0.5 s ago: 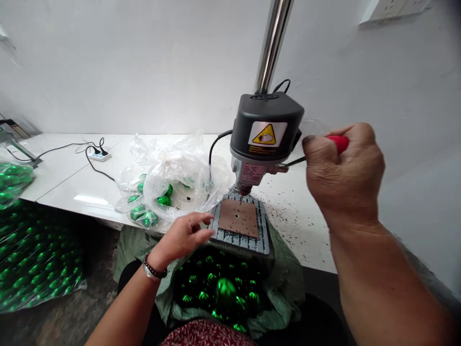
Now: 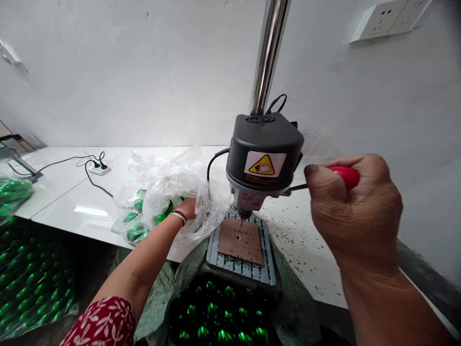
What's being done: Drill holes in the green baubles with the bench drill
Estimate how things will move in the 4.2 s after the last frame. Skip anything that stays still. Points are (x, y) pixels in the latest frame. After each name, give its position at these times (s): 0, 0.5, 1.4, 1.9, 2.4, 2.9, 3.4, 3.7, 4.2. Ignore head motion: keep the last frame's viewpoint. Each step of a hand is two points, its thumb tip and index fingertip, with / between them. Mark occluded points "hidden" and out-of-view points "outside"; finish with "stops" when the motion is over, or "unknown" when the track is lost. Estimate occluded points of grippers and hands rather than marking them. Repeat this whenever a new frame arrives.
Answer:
drill feed lever with red knob: (344, 177) (346, 182) (343, 182) (342, 180) (341, 164) (342, 163) (346, 177) (344, 209) (334, 229)
shiny green bauble: hidden (184, 210) (228, 257) (227, 230) (233, 227) (238, 233) stops
right hand: (309, 170)/(325, 174) (312, 173)/(328, 178) (316, 171)/(328, 178) (316, 169)/(326, 176) (311, 155)/(338, 166) (311, 155)/(343, 165) (319, 168)/(336, 179) (318, 196)/(331, 204) (314, 214)/(321, 221)

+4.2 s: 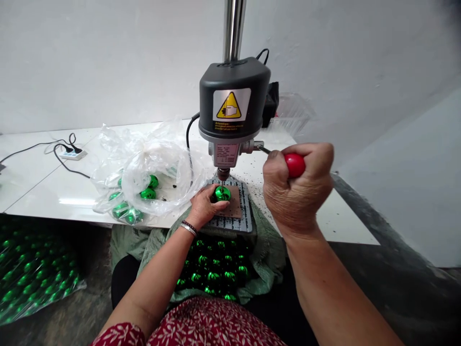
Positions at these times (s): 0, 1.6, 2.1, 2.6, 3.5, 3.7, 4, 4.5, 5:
drill feed lever with red knob: (292, 164) (304, 105) stops
shiny green bauble: hidden hidden hidden (166, 186) (209, 201) (209, 196) (211, 195) (216, 194) (217, 190)
left hand: (227, 202)/(222, 187) (166, 185)/(171, 185) unknown
right hand: (277, 154)/(283, 160) (278, 104)/(293, 107) (282, 96)/(293, 108) (281, 98)/(294, 106) (281, 94)/(297, 104) (284, 92)/(297, 106) (281, 90)/(302, 104) (285, 90)/(304, 104) (284, 92)/(304, 103)

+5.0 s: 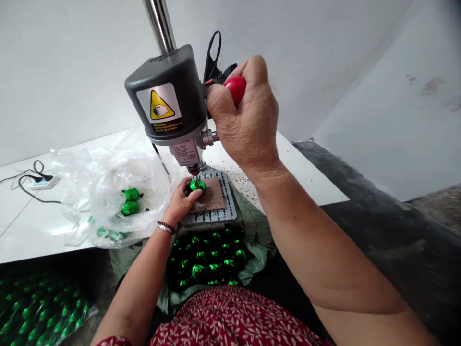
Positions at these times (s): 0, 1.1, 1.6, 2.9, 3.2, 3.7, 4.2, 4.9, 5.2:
drill feed lever with red knob: (233, 89) (237, 94) (237, 95) (241, 157) (239, 170) (241, 162) (238, 99) (237, 103) (237, 103)
shiny green bauble: (197, 187) (201, 192) (203, 190) (203, 191) (204, 191) (204, 191) (197, 234) hidden hidden
left hand: (200, 190)/(195, 179) (206, 201)/(202, 184) (211, 196)/(200, 177) (209, 196)/(204, 182) (210, 197)/(205, 183) (210, 197)/(204, 183) (204, 246)/(198, 213) (146, 212)/(139, 200) (119, 196)/(139, 190)
right hand: (213, 83)/(234, 90) (213, 91)/(232, 95) (215, 94)/(233, 96) (225, 147)/(234, 153) (224, 159)/(230, 163) (222, 152)/(230, 152) (216, 104)/(230, 102) stops

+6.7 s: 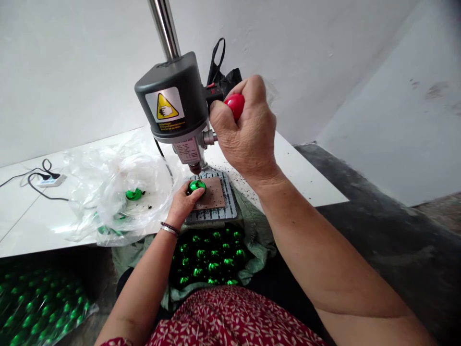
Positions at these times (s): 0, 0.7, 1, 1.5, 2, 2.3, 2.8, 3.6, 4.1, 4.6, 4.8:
drill feed lever with red knob: (233, 106) (236, 118) (239, 138) (238, 147) (239, 165) (239, 133) (234, 94) (236, 95) (235, 95) stops
shiny green bauble: (197, 188) (203, 191) (203, 191) (203, 191) (202, 191) (202, 192) (192, 230) hidden hidden hidden hidden
shiny green bauble: (133, 194) (133, 194) (133, 194) (133, 194) (133, 194) (133, 194) (133, 194) (139, 195) (154, 206) (191, 195) (194, 191)
left hand: (203, 189)/(201, 186) (211, 196)/(203, 181) (211, 196)/(203, 181) (211, 197)/(203, 181) (211, 197)/(203, 181) (211, 198)/(204, 184) (194, 234)/(197, 215) (145, 195)/(142, 191) (139, 204)/(156, 190) (199, 199)/(188, 188) (201, 197)/(194, 185)
right hand: (214, 103)/(232, 104) (218, 113)/(232, 116) (223, 134)/(233, 136) (221, 142)/(231, 146) (223, 164)/(228, 164) (219, 128)/(228, 131) (219, 98)/(229, 98) (216, 96)/(228, 98) (214, 99)/(227, 97) (215, 88)/(226, 97) (215, 88)/(227, 99)

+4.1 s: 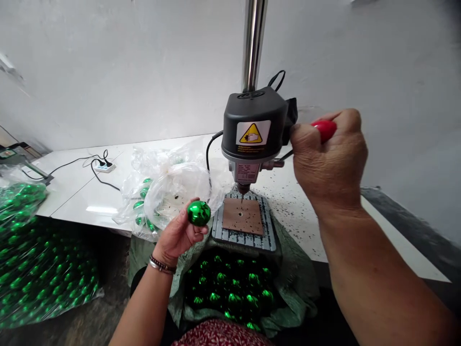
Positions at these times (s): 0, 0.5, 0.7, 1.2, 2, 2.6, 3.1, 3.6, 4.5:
drill feed lever with red knob: (323, 130) (321, 129) (321, 129) (322, 129) (323, 130) (325, 142) (320, 180) (311, 198) (322, 136)
shiny green bauble: (199, 213) (229, 212) (232, 209) (238, 208) (240, 209) (242, 210) (241, 210) (242, 211) (234, 245)
left hand: (188, 208)/(198, 198) (236, 218)/(225, 203) (238, 217)/(231, 202) (243, 214)/(238, 198) (245, 215)/(239, 200) (246, 218)/(239, 201) (246, 219)/(238, 201) (247, 219)/(240, 202) (238, 263)/(235, 233)
right hand: (293, 129)/(313, 130) (302, 121)/(311, 130) (303, 121)/(312, 131) (300, 122)/(310, 128) (294, 124)/(324, 130) (300, 137)/(321, 143) (307, 174)/(310, 179) (295, 186)/(299, 190) (300, 138)/(316, 137)

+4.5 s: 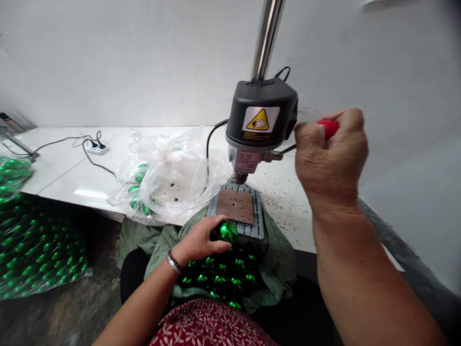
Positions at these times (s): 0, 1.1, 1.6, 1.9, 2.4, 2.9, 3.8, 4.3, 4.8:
drill feed lever with red knob: (327, 128) (324, 134) (326, 136) (326, 138) stops
shiny green bauble: hidden hidden hidden hidden (153, 189) (176, 197) (227, 196) (230, 196) (237, 200)
left hand: (229, 246)/(229, 220) (144, 185)/(134, 168) (159, 196)/(161, 190) unknown
right hand: (305, 130)/(321, 129) (298, 132)/(320, 129) (303, 131)/(318, 133) (305, 134)/(316, 134) (304, 137)/(315, 136) (307, 137)/(318, 138) (309, 131)/(314, 137) (312, 131)/(318, 135) (307, 132)/(318, 137)

